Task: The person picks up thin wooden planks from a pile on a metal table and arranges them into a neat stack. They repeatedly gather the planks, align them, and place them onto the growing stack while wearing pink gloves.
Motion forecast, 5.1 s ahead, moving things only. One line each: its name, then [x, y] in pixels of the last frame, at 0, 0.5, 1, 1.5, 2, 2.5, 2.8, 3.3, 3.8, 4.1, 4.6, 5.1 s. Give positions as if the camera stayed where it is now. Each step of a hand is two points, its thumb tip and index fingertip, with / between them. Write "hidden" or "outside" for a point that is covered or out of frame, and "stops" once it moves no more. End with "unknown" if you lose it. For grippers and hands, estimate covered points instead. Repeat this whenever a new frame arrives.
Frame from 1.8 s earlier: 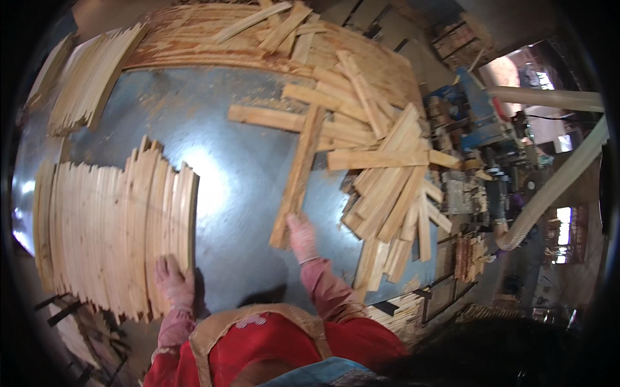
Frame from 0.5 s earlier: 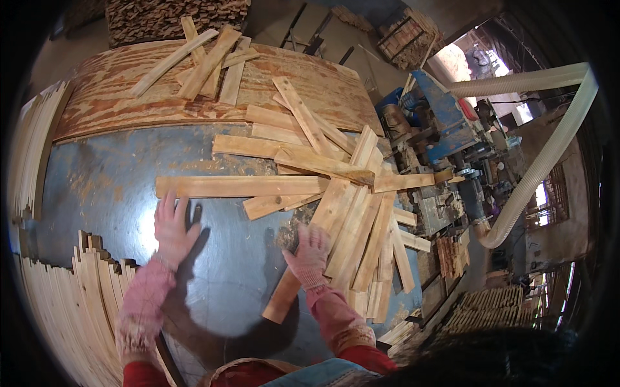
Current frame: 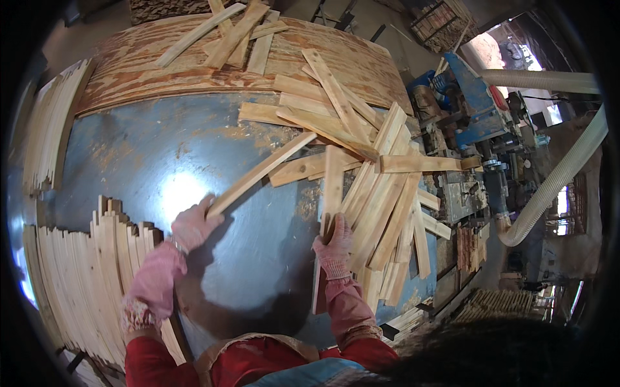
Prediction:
wooden plank with dark edge: [327, 134] [327, 134] [297, 131] [287, 50] stops
long pale wooden plank: [262, 172] [182, 257] [173, 284] [173, 284] [173, 284] hidden hidden hidden hidden hidden hidden hidden
pale wooden plank: [329, 218] [168, 293] hidden hidden hidden hidden hidden hidden hidden hidden hidden hidden
tan wooden plank: hidden hidden [429, 167] [429, 167] [429, 167] [429, 167] [358, 194] [230, 279] [180, 287] hidden hidden hidden
pale wooden plank: hidden hidden hidden hidden [339, 227] [339, 227] [335, 233] [313, 270] [188, 285] [189, 290] hidden hidden
small bunch of long planks: hidden hidden hidden hidden hidden hidden hidden [334, 225] [334, 225] [334, 225] [338, 204] [271, 271]
left hand: [223, 219]/[211, 200] [209, 319]/[185, 306] [192, 339]/[165, 329] [190, 339]/[164, 328] [253, 300]/[244, 286] [339, 245]/[339, 219] [318, 262]/[298, 236] [230, 322]/[235, 312] [211, 351]/[191, 338] [212, 353]/[192, 337] [205, 350]/[186, 336] [281, 329]/[266, 299]
right hand: [317, 237]/[338, 214] [209, 262]/[207, 241] [322, 166]/[335, 144] [279, 145]/[286, 130] [296, 307]/[302, 299] [362, 206]/[387, 202] [319, 229]/[346, 207] [316, 295]/[328, 275] [185, 279]/[191, 267] [285, 264]/[319, 243] [326, 239]/[353, 220] [288, 275]/[275, 263]

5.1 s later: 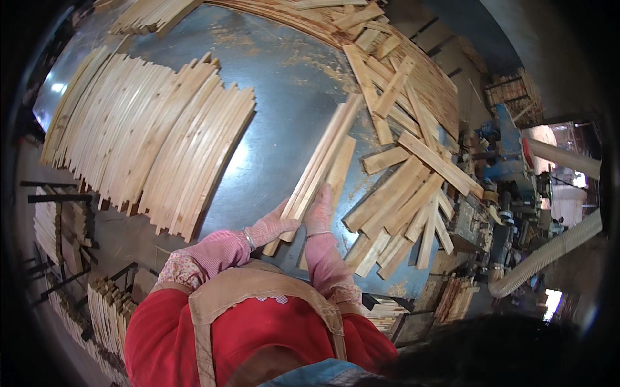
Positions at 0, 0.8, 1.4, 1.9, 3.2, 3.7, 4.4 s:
knotted wooden plank: [334, 184] [334, 184] [323, 186] [295, 177] [253, 131] stops
small bunch of long planks: [315, 169] [256, 170] [240, 164] [142, 107] [139, 127] stops
yellowish wooden plank: [368, 94] [368, 94] [368, 94] [368, 94] [368, 94] [317, 61] [293, 109]
left hand: [296, 222]/[292, 198] [250, 221]/[244, 196] [233, 221]/[219, 192] [124, 175]/[113, 145] [244, 179]/[239, 158] [241, 184]/[239, 162] [236, 178]/[240, 159]
right hand: [323, 184]/[314, 176] [263, 186]/[264, 183] [287, 203]/[306, 191] [288, 186]/[301, 174] [251, 165]/[256, 158] [294, 62]/[294, 47] [305, 108]/[317, 106]

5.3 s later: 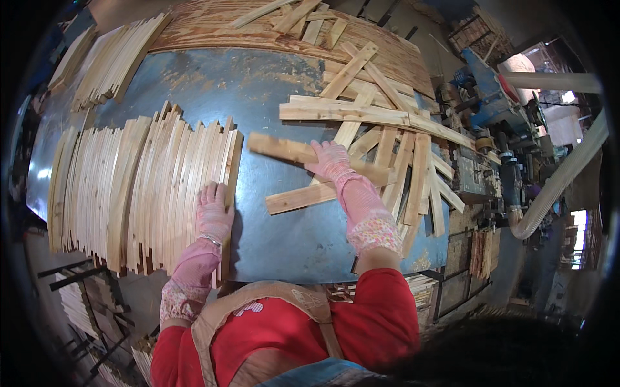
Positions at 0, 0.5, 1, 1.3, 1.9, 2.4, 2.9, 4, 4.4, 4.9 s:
brownish wooden plank: [320, 160] [253, 178] [210, 165] [95, 173] hidden hidden hidden hidden hidden hidden
pinkish wooden plank: [310, 195] [325, 190] [239, 169] [240, 181] [245, 182] [245, 182] [236, 178] hidden hidden hidden
pale knotted wooden plank: [339, 113] [339, 113] [339, 113] [339, 113] [278, 88] [310, 100] [370, 130] [303, 20] [325, 36] [325, 36]
light wooden plank: [351, 126] [351, 126] [351, 126] [351, 126] [351, 126] [351, 126] [351, 126] [333, 124] [242, 184] hidden
left hand: [235, 206]/[224, 183] [249, 196]/[264, 195] [208, 188]/[208, 183] [101, 207]/[94, 201] [123, 194]/[115, 185] [241, 243]/[242, 223] [241, 237]/[229, 209] [299, 60]/[281, 35] [278, 138]/[272, 117] [271, 162]/[259, 133]
right hand: [307, 165]/[316, 150] [327, 198]/[326, 175] [230, 196]/[236, 182] [233, 194]/[243, 183] [274, 96]/[303, 102] [298, 109]/[303, 108] [247, 211]/[251, 201] [303, 156]/[330, 140] [240, 223]/[243, 197] [361, 116]/[360, 123]

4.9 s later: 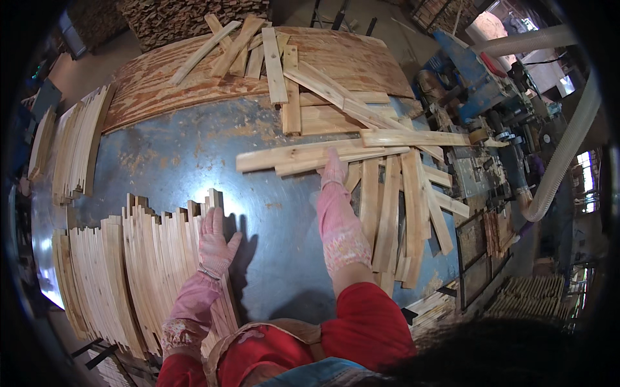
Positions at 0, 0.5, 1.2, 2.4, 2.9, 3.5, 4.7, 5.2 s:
pair of pale planks: [320, 158] [317, 239] [222, 259] hidden hidden hidden hidden hidden
wide bundle of aligned planks: [182, 280] [182, 280] [182, 280] [208, 281] [211, 272] [230, 263] [210, 280] [217, 283]
left hand: [244, 237]/[223, 210] [281, 292]/[278, 273] [254, 319]/[238, 301] [167, 346]/[168, 348] [174, 346]/[173, 342] [175, 287]/[175, 275] [150, 314]/[130, 293] [185, 332]/[180, 320]
right hand: [330, 147]/[332, 152] [325, 237]/[320, 231] [265, 233]/[262, 213] [238, 256]/[248, 237] [248, 250]/[259, 233] [250, 216]/[247, 205] [272, 251]/[254, 245] [282, 305]/[287, 291]

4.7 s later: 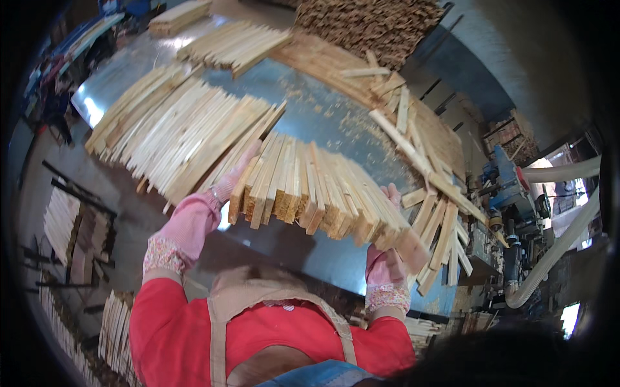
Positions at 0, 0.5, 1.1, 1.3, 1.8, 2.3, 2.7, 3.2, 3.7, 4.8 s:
wide bundle of aligned planks: [320, 193] [292, 213] [291, 208] [288, 204] [282, 207] [283, 207] [298, 203] [298, 203] [298, 203] [321, 210]
golden wooden plank: [455, 196] [455, 196] [455, 196] [455, 196] [455, 196] [455, 196] [455, 196] [424, 166] [345, 202] hidden
left hand: [259, 172]/[256, 146] [232, 224]/[236, 213] [246, 255]/[240, 252] [258, 255]/[248, 253] [259, 257]/[253, 252] [262, 249]/[251, 247] [252, 229]/[238, 229] [248, 242]/[237, 237] [253, 236]/[247, 238] [293, 240]/[277, 224]
right hand: [392, 193]/[382, 185] [340, 255]/[341, 253] [337, 186]/[348, 178] [313, 156]/[319, 144] [308, 138]/[310, 135] [307, 142]/[312, 136] [364, 194]/[375, 193] [399, 193]/[402, 195] [335, 233]/[336, 236] [354, 218]/[353, 221]

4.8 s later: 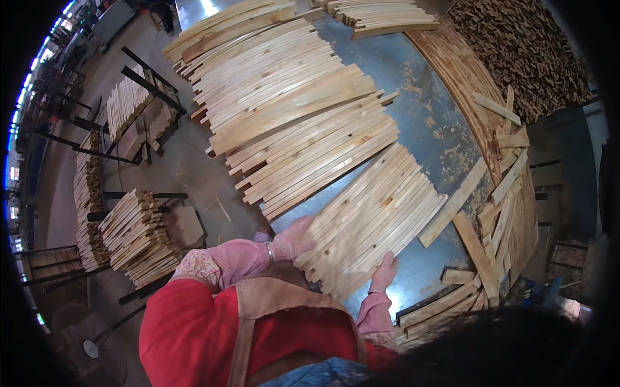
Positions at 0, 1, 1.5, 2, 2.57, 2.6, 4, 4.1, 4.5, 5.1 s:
small bunch of long planks: [291, 108] [291, 108] [291, 108] [291, 108] [288, 70] [289, 69] [279, 58] [294, 56] [418, 67] [420, 50]
wide bundle of aligned planks: [368, 223] [388, 209] [383, 207] [378, 204] [351, 164] [349, 163] [338, 136] [343, 127] [318, 134] hidden
long wooden plank: hidden [245, 27] [218, 22] [214, 2] [214, 2] [214, 2] [214, 2] [214, 2] hidden hidden
flat pale wooden plank: [453, 201] [453, 201] [453, 201] [453, 201] [453, 201] [453, 201] [453, 201] [453, 201] [453, 201] [445, 186]
left hand: [316, 243]/[312, 216] [217, 55]/[217, 49] [218, 48]/[223, 40] [210, 39]/[211, 27] [228, 98]/[225, 79] [229, 98]/[226, 79] [239, 99]/[226, 85] [257, 96]/[244, 82] [382, 94]/[367, 80] [391, 60]/[392, 50]
right hand: [392, 252]/[391, 251] [393, 224]/[402, 228] [391, 198]/[400, 209] [404, 211]/[411, 223] [402, 179]/[406, 174] [399, 177]/[405, 174] [385, 143]/[398, 143] [387, 141]/[400, 142] [347, 134]/[369, 133] [438, 215]/[454, 209]

